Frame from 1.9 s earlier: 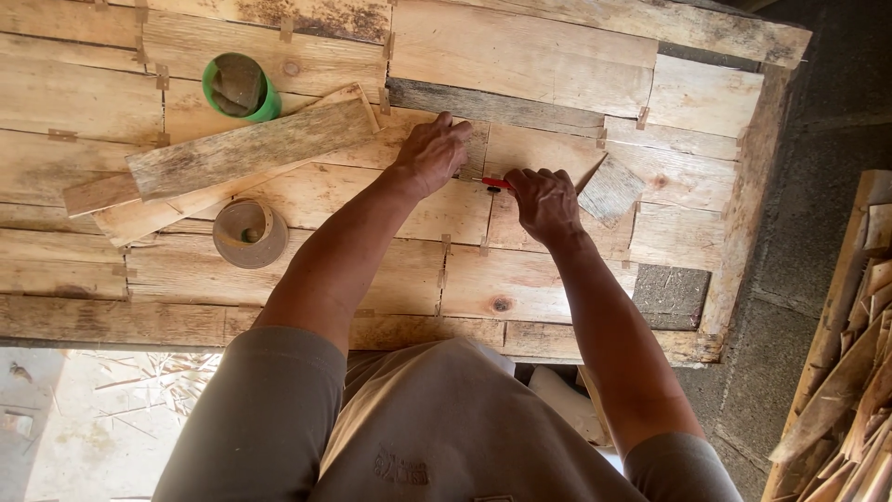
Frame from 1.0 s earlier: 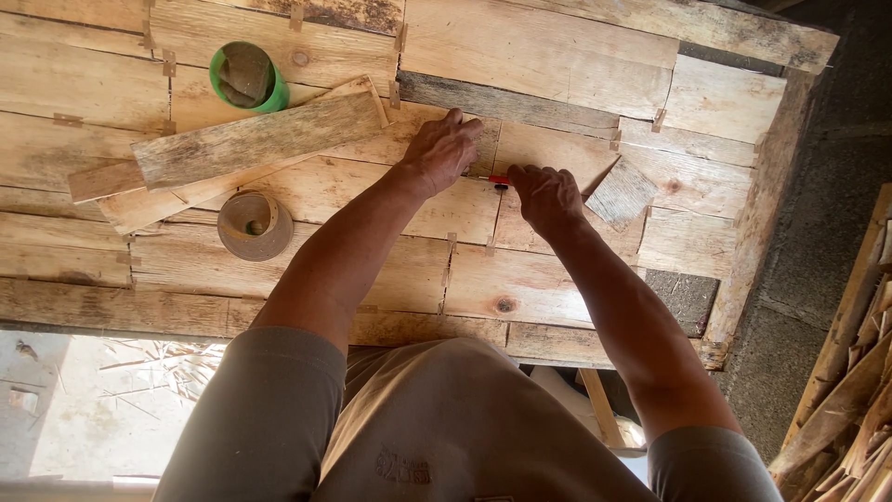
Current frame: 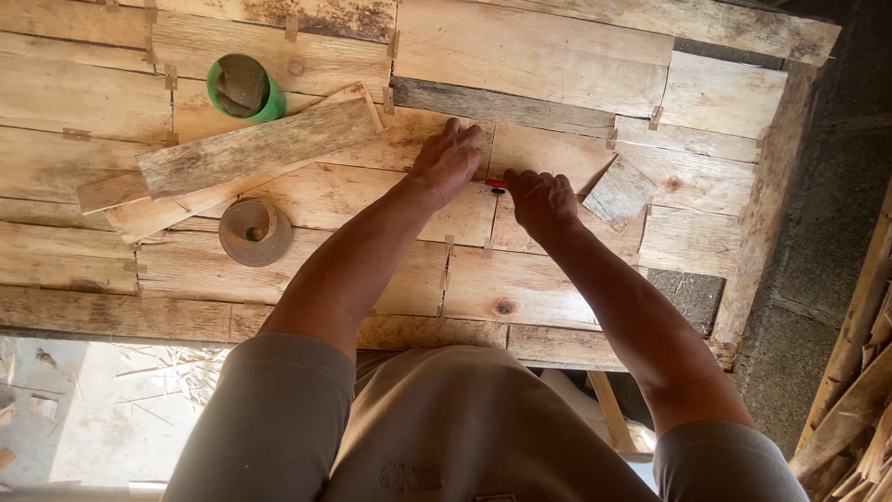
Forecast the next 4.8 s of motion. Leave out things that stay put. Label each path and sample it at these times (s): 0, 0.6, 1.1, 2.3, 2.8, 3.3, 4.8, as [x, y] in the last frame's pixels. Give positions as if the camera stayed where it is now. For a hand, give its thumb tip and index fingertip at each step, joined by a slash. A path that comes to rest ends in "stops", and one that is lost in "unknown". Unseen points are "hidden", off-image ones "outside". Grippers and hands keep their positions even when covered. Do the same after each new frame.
red utility knife: [499, 184] [515, 203] [544, 269] [552, 282] [553, 285] [553, 293] [574, 258]
left hand: [464, 164]/[459, 172] [465, 169]/[461, 176] [484, 202]/[477, 181] [485, 227]/[494, 188] [462, 227]/[486, 197] [456, 233]/[456, 224] [319, 355]/[323, 356]
right hand: [523, 198]/[517, 186] [541, 202]/[535, 201] [553, 266]/[556, 264] [554, 295]/[568, 281] [550, 299]/[567, 285] [543, 309]/[566, 289] unknown

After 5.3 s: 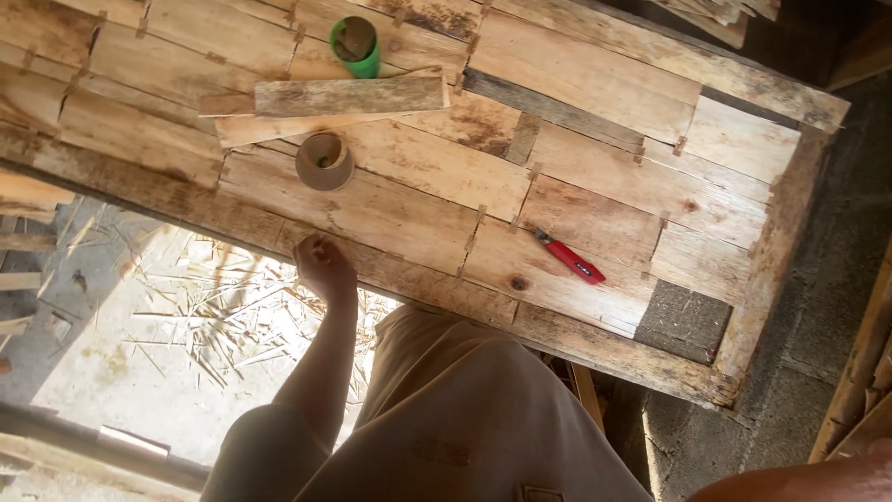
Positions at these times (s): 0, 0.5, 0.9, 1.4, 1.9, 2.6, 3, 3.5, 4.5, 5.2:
red utility knife: [570, 257] [570, 257] [570, 257] [570, 257] [570, 257] [556, 222] [434, 182] [377, 181] [398, 194] [416, 180]
roll of brown paper tape: [325, 160] [325, 160] [358, 126] [366, 134] [346, 140] [304, 128] [300, 120] [288, 120] [296, 127] [303, 129]
left hand: [322, 238]/[321, 235] [327, 164]/[324, 152] [331, 145]/[333, 143] [334, 154]/[325, 152] [288, 155]/[281, 149] [335, 182]/[330, 167] [343, 179]/[341, 159] [342, 189]/[343, 157] [361, 192]/[359, 165] [353, 179]/[355, 170]

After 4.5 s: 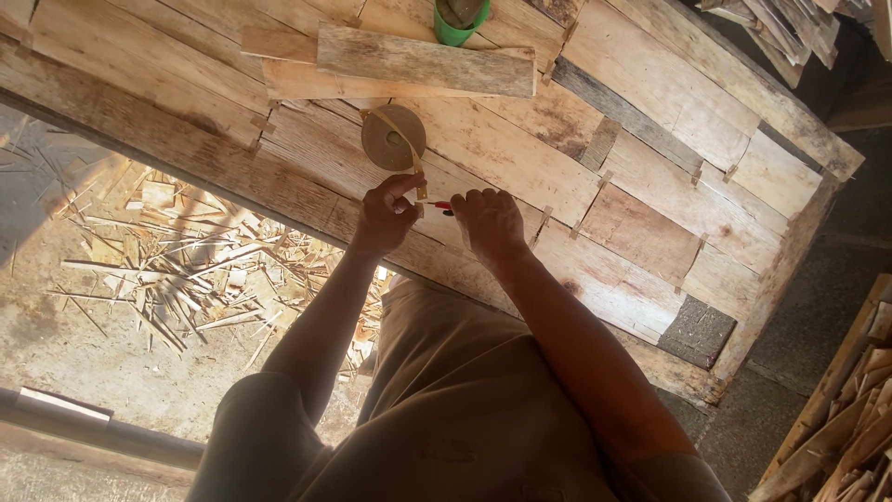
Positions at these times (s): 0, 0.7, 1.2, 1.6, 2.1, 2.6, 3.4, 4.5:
red utility knife: [446, 206] [473, 197] [439, 187] [427, 181] [422, 185] [471, 192] [434, 181] [418, 188]
left hand: [421, 206]/[423, 175] [410, 188]/[415, 179] [408, 186]/[408, 168] [406, 188]/[407, 163] [412, 189]/[412, 167] [405, 182]/[412, 169] [345, 161]/[340, 151] [396, 200]/[395, 169]
right hand: [463, 213]/[465, 206] [486, 207]/[488, 203] [462, 191]/[453, 184] [452, 186]/[439, 178] [443, 192]/[441, 183] [488, 204]/[486, 197] [449, 187]/[445, 178] [442, 191]/[426, 182]

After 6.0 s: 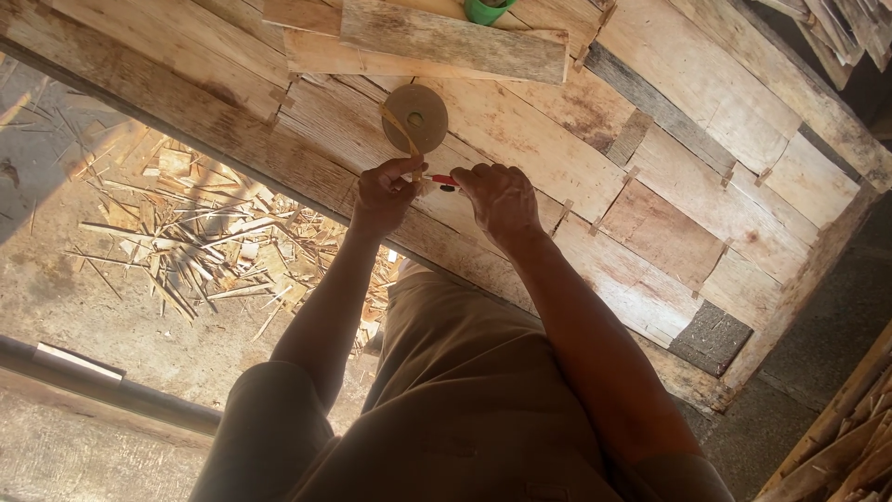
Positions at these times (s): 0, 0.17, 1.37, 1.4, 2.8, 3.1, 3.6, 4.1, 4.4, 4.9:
red utility knife: [445, 180] [442, 180] [447, 185] [453, 184] [439, 179] [421, 182] [419, 177] [409, 179] [434, 187] [500, 226]
roll of brown paper tape: [414, 119] [417, 119] [414, 120] [414, 118] [417, 124] [419, 122] [424, 122] [420, 123] [419, 149] [419, 149]
left hand: [417, 183]/[420, 158] [419, 183]/[421, 160] [410, 185]/[410, 152] [409, 185]/[409, 152] [383, 178]/[381, 159] [389, 192]/[387, 162] [389, 190]/[387, 156] [389, 192]/[388, 158] [383, 192]/[380, 152] [379, 219]/[356, 185]
right hand: [471, 186]/[460, 179] [470, 185]/[459, 180] [461, 194]/[466, 191] [469, 195]/[473, 190] [467, 189]/[454, 179] [443, 185]/[429, 177] [440, 184]/[424, 168] [431, 194]/[421, 179] [445, 198]/[450, 189] [506, 237]/[507, 225]

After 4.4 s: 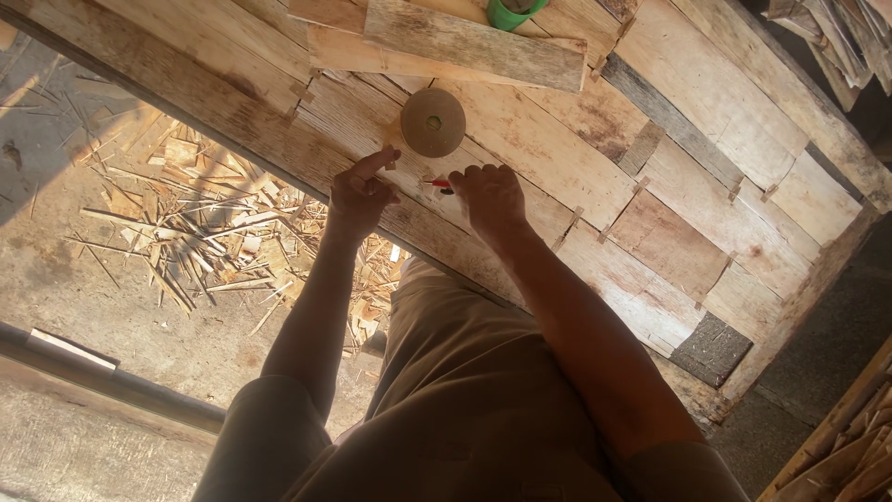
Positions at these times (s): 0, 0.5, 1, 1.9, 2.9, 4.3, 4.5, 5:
red utility knife: [443, 184] [509, 224] [552, 243] stops
green cup with sponge: [514, 11] [514, 11] [514, 11] [536, 26] [686, 157] [742, 213] stops
short piece of brown tape: hidden hidden [505, 222] [603, 293] hidden hidden [751, 217] [740, 213]
left hand: [396, 188]/[392, 148] [391, 216]/[368, 182] [496, 226]/[508, 168] [539, 60]/outside [681, 182]/[715, 109] [699, 226]/[711, 192] [715, 212]/[704, 193] [744, 210]/[716, 198]
right hand: [457, 195]/[462, 186] [517, 234]/[518, 222] [509, 226]/[499, 215] [613, 296]/[612, 295] [658, 353]/[657, 353] [749, 264]/[749, 263] [755, 223]/[758, 222] [747, 216]/[757, 221]

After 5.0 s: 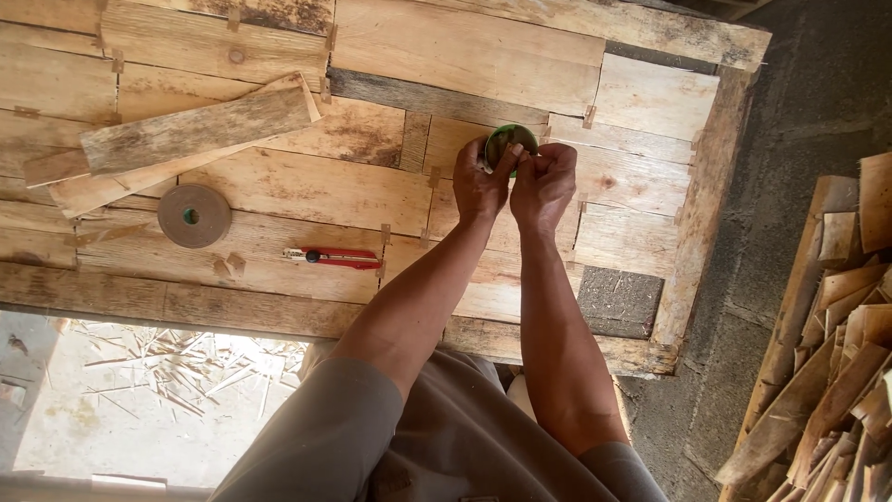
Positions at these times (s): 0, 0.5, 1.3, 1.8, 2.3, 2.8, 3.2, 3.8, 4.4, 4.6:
short piece of brown tape: [521, 151] [538, 156] [515, 155] [512, 156] [465, 204] [425, 194] [420, 176] [420, 168] stops
left hand: [520, 147]/[496, 141] [520, 144]/[494, 135] [506, 151]/[486, 126] [501, 154]/[480, 134] [462, 203]/[447, 188] [408, 201]/[406, 181] [406, 186]/[416, 158] [402, 181]/[415, 153] [405, 188]/[421, 159] [406, 189]/[421, 159]
right hand: [527, 152]/[540, 153] [550, 161]/[566, 165] [538, 160]/[555, 157] [532, 153]/[545, 153] [474, 201]/[473, 201] [446, 196]/[445, 195] [433, 199]/[432, 203] [438, 197]/[436, 205] [442, 168]/[439, 169] [433, 168]/[434, 167]

